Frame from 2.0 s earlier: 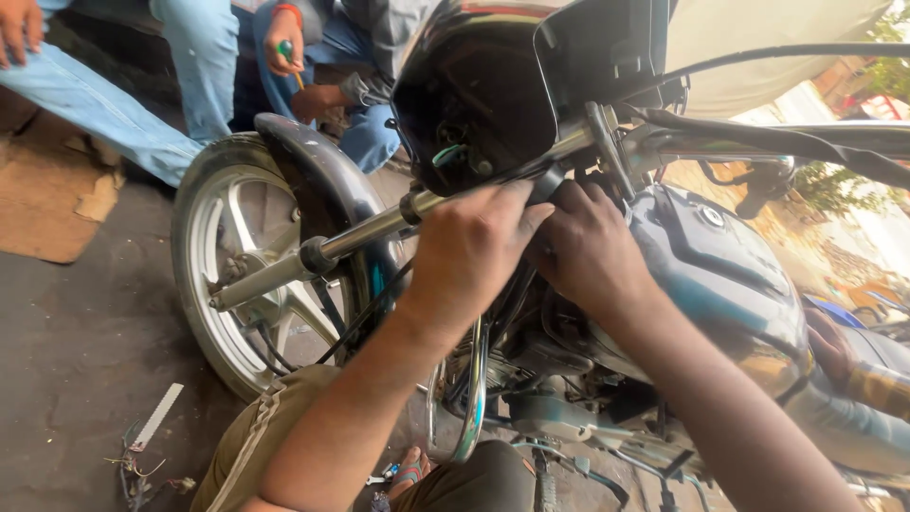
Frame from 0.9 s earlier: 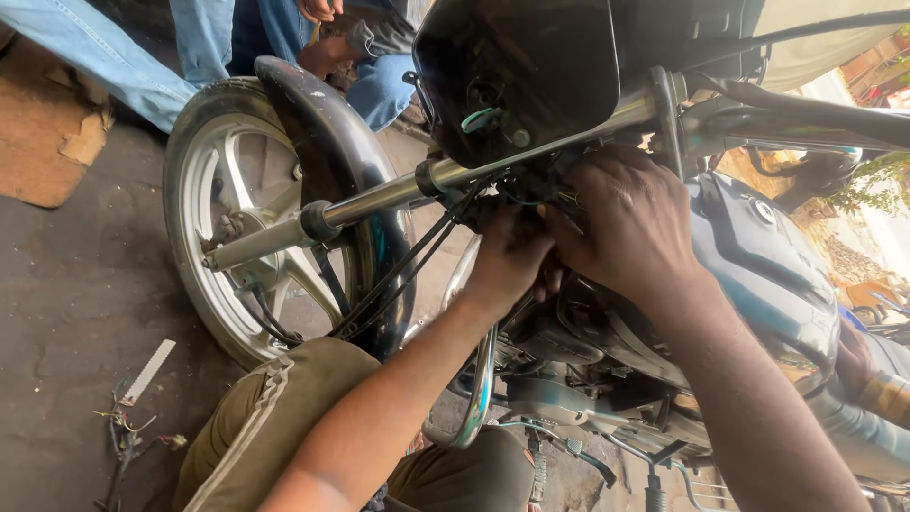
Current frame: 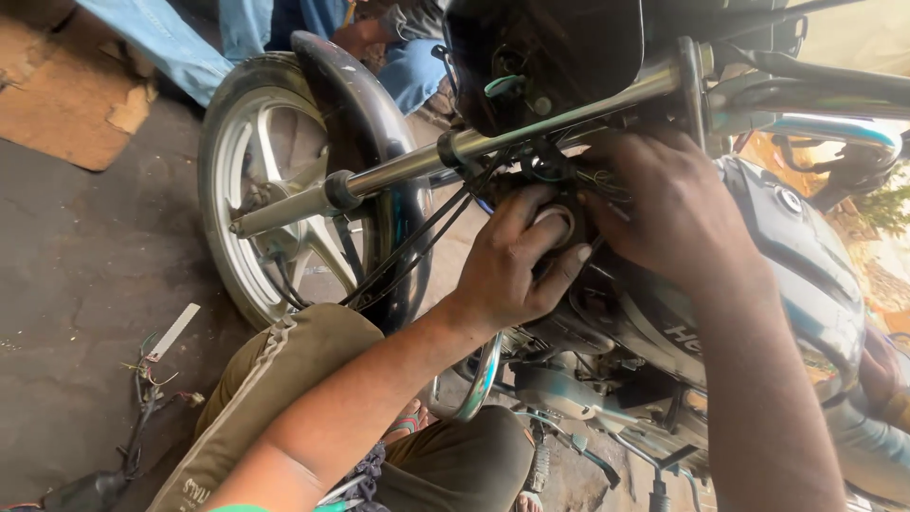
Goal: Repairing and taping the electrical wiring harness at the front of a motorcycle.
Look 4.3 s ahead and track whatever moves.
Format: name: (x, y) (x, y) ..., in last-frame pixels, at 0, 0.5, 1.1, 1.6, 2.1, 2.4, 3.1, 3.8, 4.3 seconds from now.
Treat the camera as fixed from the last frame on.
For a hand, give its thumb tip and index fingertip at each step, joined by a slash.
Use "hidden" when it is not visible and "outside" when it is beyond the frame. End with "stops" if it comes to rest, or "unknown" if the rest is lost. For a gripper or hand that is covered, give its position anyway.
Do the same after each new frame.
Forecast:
black electrical tape roll: (557, 223) (598, 187) hidden hidden hidden (560, 194) (602, 215) (600, 152) (603, 159)
left hand: (583, 248)/(567, 221) (580, 224)/(598, 165) (636, 170)/(632, 141) (627, 142)/(613, 122) (608, 118)/(585, 95) (609, 140)/(597, 128) (570, 183)/(652, 138) (593, 184)/(628, 141) (614, 168)/(642, 127)
right hand: (594, 199)/(598, 147) (600, 220)/(622, 148) (632, 201)/(662, 122) (636, 192)/(670, 174) (551, 189)/(604, 174) (550, 173)/(575, 158) (578, 216)/(603, 225) (649, 215)/(705, 192) (644, 189)/(651, 165)

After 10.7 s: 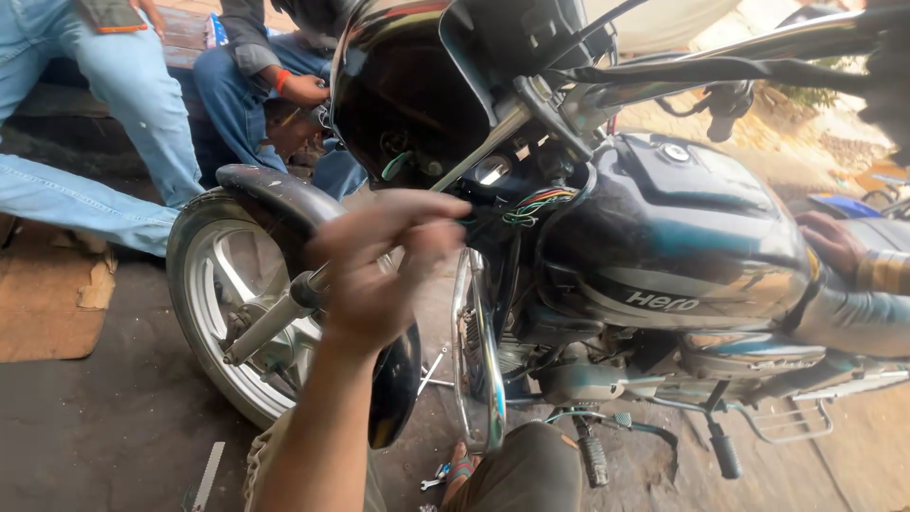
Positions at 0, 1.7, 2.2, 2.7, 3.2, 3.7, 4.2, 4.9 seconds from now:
black electrical tape roll: hidden hidden hidden hidden (505, 294) hidden hidden (489, 267)
left hand: (467, 267)/(464, 260) (485, 232)/(484, 219) (484, 231)/(483, 214) (490, 245)/(483, 187) (477, 240)/(474, 204) (487, 243)/(479, 206) (487, 245)/(476, 220) (494, 284)/(462, 269)

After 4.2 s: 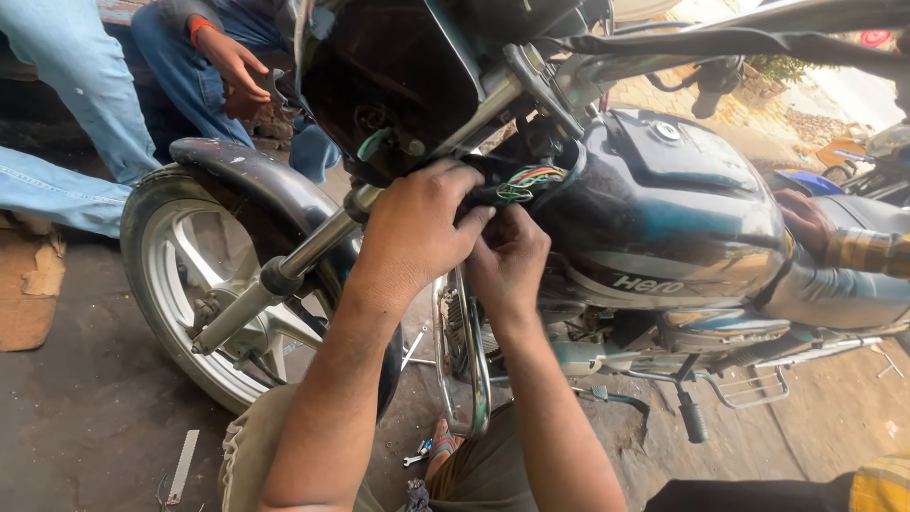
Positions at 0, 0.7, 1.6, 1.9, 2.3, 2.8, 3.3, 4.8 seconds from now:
black electrical tape roll: hidden (490, 231) (519, 251) (519, 254) (515, 258) (520, 235) (513, 159) (484, 147)
left hand: (489, 209)/(477, 183) (497, 249)/(461, 234) (558, 264)/(515, 226) (548, 275)/(520, 244) (545, 290)/(516, 238) (542, 296)/(530, 223) (495, 192)/(489, 169) (480, 192)/(486, 161)
right hand: (470, 213)/(477, 220) (493, 244)/(503, 239) (537, 207)/(516, 184) (542, 227)/(515, 199) (524, 212)/(525, 199) (547, 220)/(525, 202) (523, 222)/(537, 107) (520, 181)/(495, 131)

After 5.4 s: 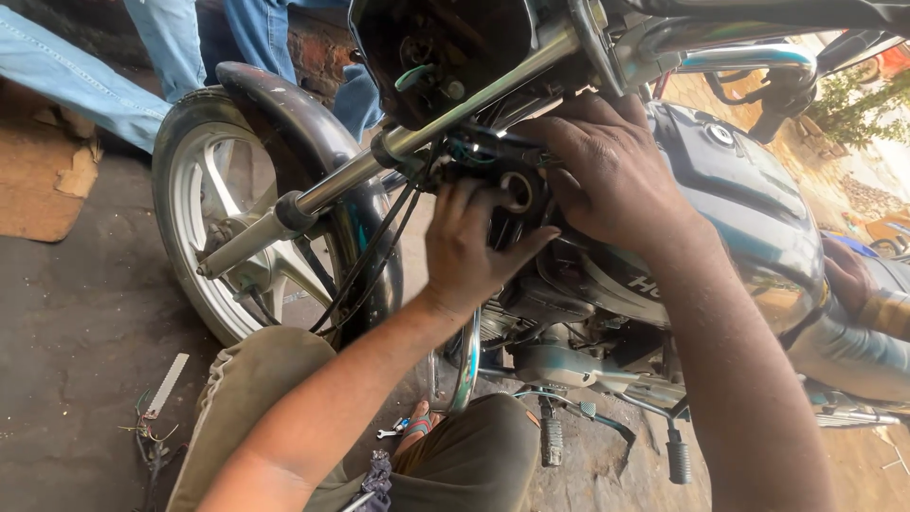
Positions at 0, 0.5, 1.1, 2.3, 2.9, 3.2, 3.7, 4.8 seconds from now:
black electrical tape roll: (519, 192) (538, 222) (549, 201) (532, 111) (505, 117) (503, 170) (552, 218) (542, 106)
left hand: (557, 234)/(509, 203) (569, 249)/(540, 251) (551, 230)/(555, 188) (536, 138)/(511, 157) (511, 187)/(506, 144) (515, 198)/(479, 168) (585, 248)/(557, 234) (536, 164)/(538, 113)
right hand: (562, 181)/(533, 133) (554, 176)/(542, 156) (563, 176)/(548, 154) (544, 176)/(558, 126) (548, 160)/(522, 105) (556, 169)/(529, 131) (556, 171)/(536, 137) (558, 147)/(569, 82)

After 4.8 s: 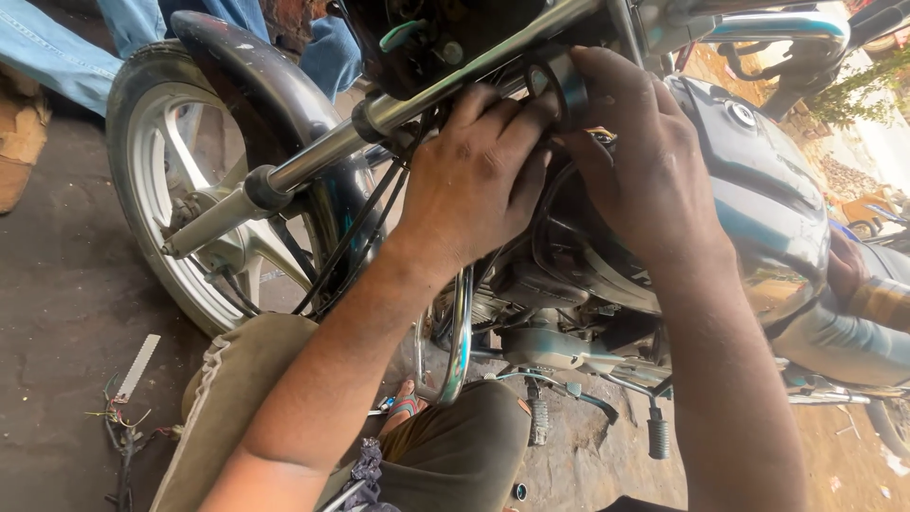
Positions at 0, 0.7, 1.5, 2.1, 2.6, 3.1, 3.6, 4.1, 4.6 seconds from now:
black electrical tape roll: (555, 88) (532, 88) (523, 167) (576, 218) (627, 151) (631, 125) (557, 74) (539, 69) hidden
left hand: (544, 154)/(549, 95) (523, 159)/(528, 117) (551, 195)/(523, 150) (605, 257)/(588, 231) (586, 216)/(605, 135) (570, 151)/(564, 115) (581, 163)/(555, 95) (541, 142)/(539, 101) (534, 136)/(542, 93)
right hand: (571, 134)/(590, 60) (553, 177)/(550, 109) (572, 169)/(541, 109) (616, 160)/(585, 76) (601, 216)/(617, 79) (583, 169)/(633, 83) (592, 115)/(605, 86) (565, 157)/(570, 77) (579, 143)/(593, 105)

